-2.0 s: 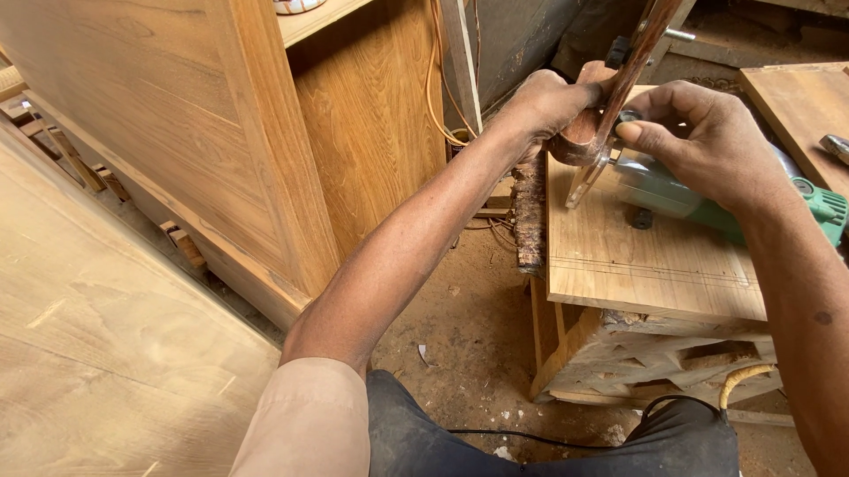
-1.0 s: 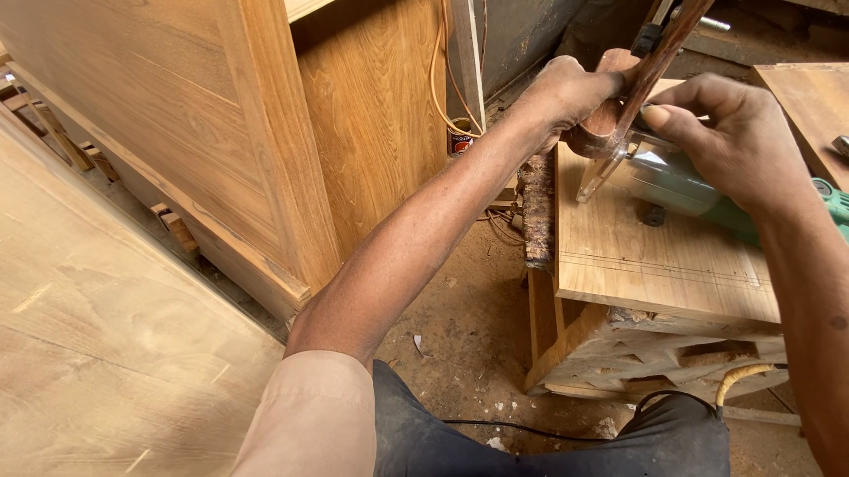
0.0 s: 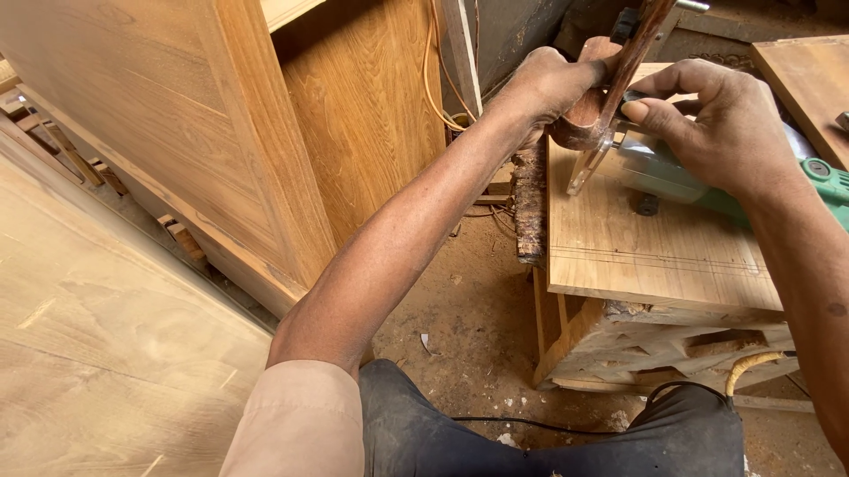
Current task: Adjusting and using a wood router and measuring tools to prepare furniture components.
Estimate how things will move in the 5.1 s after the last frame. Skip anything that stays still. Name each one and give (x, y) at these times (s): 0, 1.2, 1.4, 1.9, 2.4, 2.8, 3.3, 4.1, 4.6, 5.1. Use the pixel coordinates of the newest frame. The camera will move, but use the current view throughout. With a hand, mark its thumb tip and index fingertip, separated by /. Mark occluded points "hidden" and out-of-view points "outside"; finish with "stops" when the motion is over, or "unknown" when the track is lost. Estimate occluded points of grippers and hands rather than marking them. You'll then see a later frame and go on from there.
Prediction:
green trim router with wooden guide fence: (666, 174) (650, 174) (663, 162) (722, 138) outside outside outside (700, 215) (618, 215) (649, 217)
left hand: (610, 68)/(591, 105) (596, 78)/(578, 110) (592, 50)/(592, 78) (651, 344)/(627, 335) (632, 311)/(619, 303) (623, 314)/(611, 306) (621, 308)/(606, 302) (745, 341)/(722, 232) (678, 319)/(673, 253) (728, 328)/(691, 231)
right hand: (630, 114)/(639, 101) (623, 160)/(634, 104) (660, 229)/(674, 136) (706, 205)/(722, 117) outside outside outside (743, 293)/(704, 167) (778, 138)/(733, 113) (759, 109)/(720, 84)

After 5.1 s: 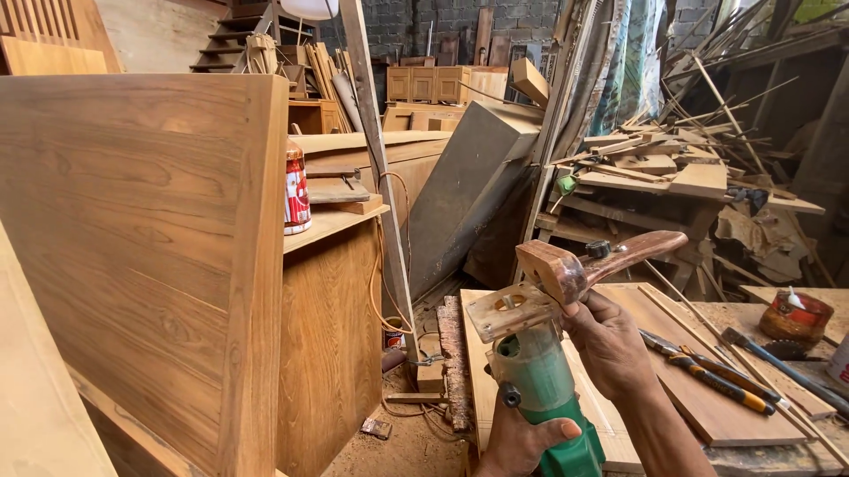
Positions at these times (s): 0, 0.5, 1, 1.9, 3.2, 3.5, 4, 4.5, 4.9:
green trim router with wooden guide fence: (533, 364) (533, 367) (524, 358) (553, 381) (548, 353) (531, 352) (536, 354) (541, 366) (537, 366)
left hand: (578, 426)/(558, 374) (578, 425)/(561, 382) (568, 412)/(547, 365) (615, 428)/(545, 368) (452, 355)/(461, 359) (462, 285)/(471, 304) (480, 296)/(477, 311) (475, 297)/(471, 310) (469, 295)/(466, 310)
right hand: (570, 307)/(554, 293) (570, 308)/(559, 295) (558, 301)/(541, 285) (592, 291)/(592, 253) (577, 438)/(580, 354) (587, 415)/(572, 336) (584, 409)/(571, 344) (501, 329)/(503, 312) (499, 327)/(499, 310)

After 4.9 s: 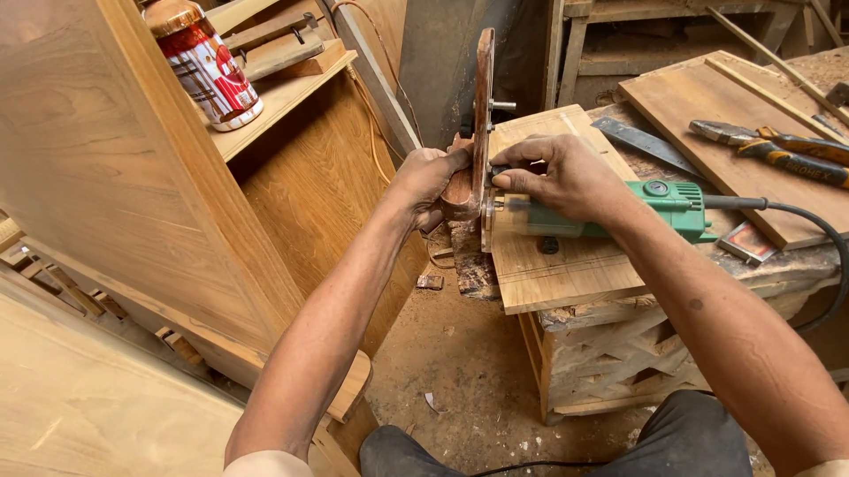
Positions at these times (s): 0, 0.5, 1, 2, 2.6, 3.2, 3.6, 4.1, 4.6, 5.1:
green trim router with wooden guide fence: (557, 219) (553, 214) (552, 212) (550, 217) (548, 216) (555, 196) (702, 158) (775, 141) (761, 154) (634, 167)
left hand: (464, 152)/(464, 171) (465, 150)/(466, 166) (473, 146)/(473, 166) (471, 144)/(472, 169) (471, 144)/(471, 169) (411, 203)/(440, 205) (445, 205)/(456, 206) (470, 208)/(469, 216) (472, 211)/(471, 219) (453, 196)/(471, 202)
right hand: (497, 184)/(496, 162) (505, 169)/(497, 160) (502, 173)/(505, 161) (495, 174)/(506, 165) (495, 172)/(510, 161) (572, 244)/(573, 172) (700, 232)/(678, 111) (743, 227)/(666, 130) (769, 238)/(678, 142) (630, 229)/(640, 153)

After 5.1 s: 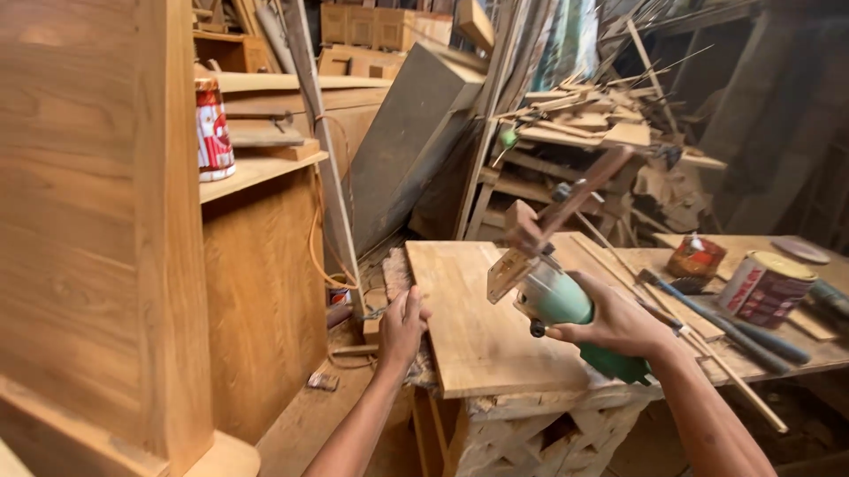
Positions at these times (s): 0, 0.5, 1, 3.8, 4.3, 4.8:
green trim router with wooden guide fence: (554, 294) (504, 309) (514, 306) (543, 307) (548, 308) (506, 306)
pliers with orange and black handles: (663, 318) (663, 318) (618, 287) hidden hidden hidden
left hand: (418, 289)/(426, 299) (429, 279)/(420, 260) (461, 286)/(437, 256) (540, 299)/(527, 275) (543, 299)/(530, 276) (471, 296)/(486, 292)
right hand: (552, 339)/(557, 285) (507, 340)/(511, 290) (613, 296)/(624, 282) unknown

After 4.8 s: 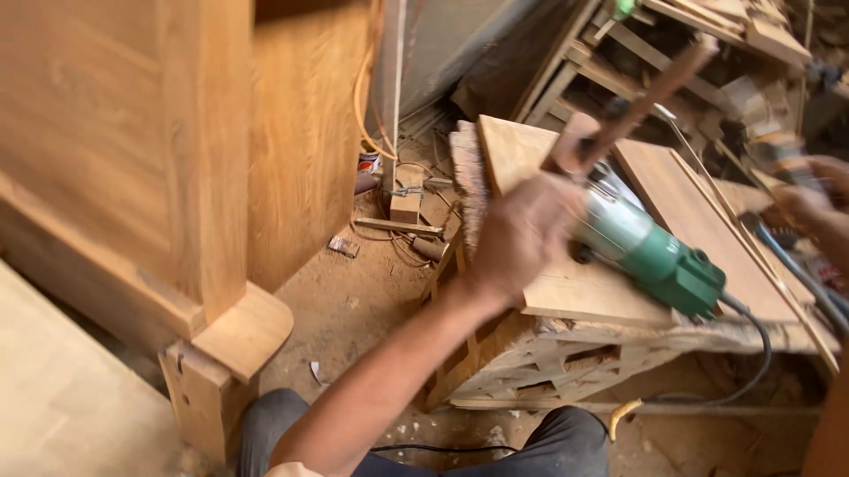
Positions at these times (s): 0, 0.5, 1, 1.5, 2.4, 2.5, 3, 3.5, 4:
green trim router with wooden guide fence: (617, 229) (621, 225) (608, 221) (607, 215) stops
left hand: (574, 207)/(587, 205) (581, 131)/(576, 151) (579, 124)/(570, 144) (578, 122)/(565, 142) (578, 117)/(562, 147) (579, 116)/(563, 147) (579, 116)/(566, 143) stops

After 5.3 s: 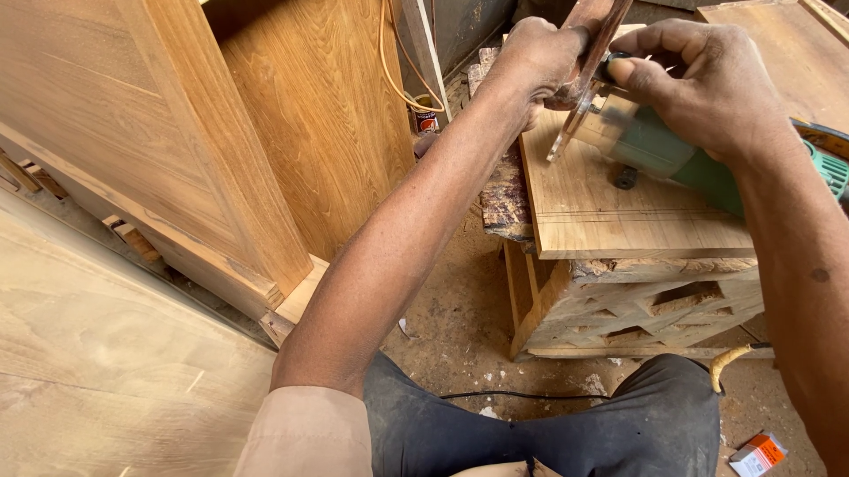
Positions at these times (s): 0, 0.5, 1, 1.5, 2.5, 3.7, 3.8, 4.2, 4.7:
green trim router with wooden guide fence: (654, 143) (656, 137) (672, 103) (845, 98) outside (686, 145) (696, 154) (708, 168) (723, 166)
left hand: (586, 30)/(584, 71) (586, 26)/(589, 60) outside/(535, 14) (477, 100)/(483, 104) (514, 134)/(498, 135) (524, 55)/(515, 61) (535, 28)/(527, 37) (609, 62)/(610, 74) (613, 54)/(611, 69)
right hand: (613, 77)/(619, 60) (620, 63)/(625, 46) (646, 158)/(684, 58) (786, 200)/(802, 65) outside (657, 186)/(669, 99) (658, 167)/(669, 93) (636, 103)/(631, 86) (650, 86)/(648, 73)

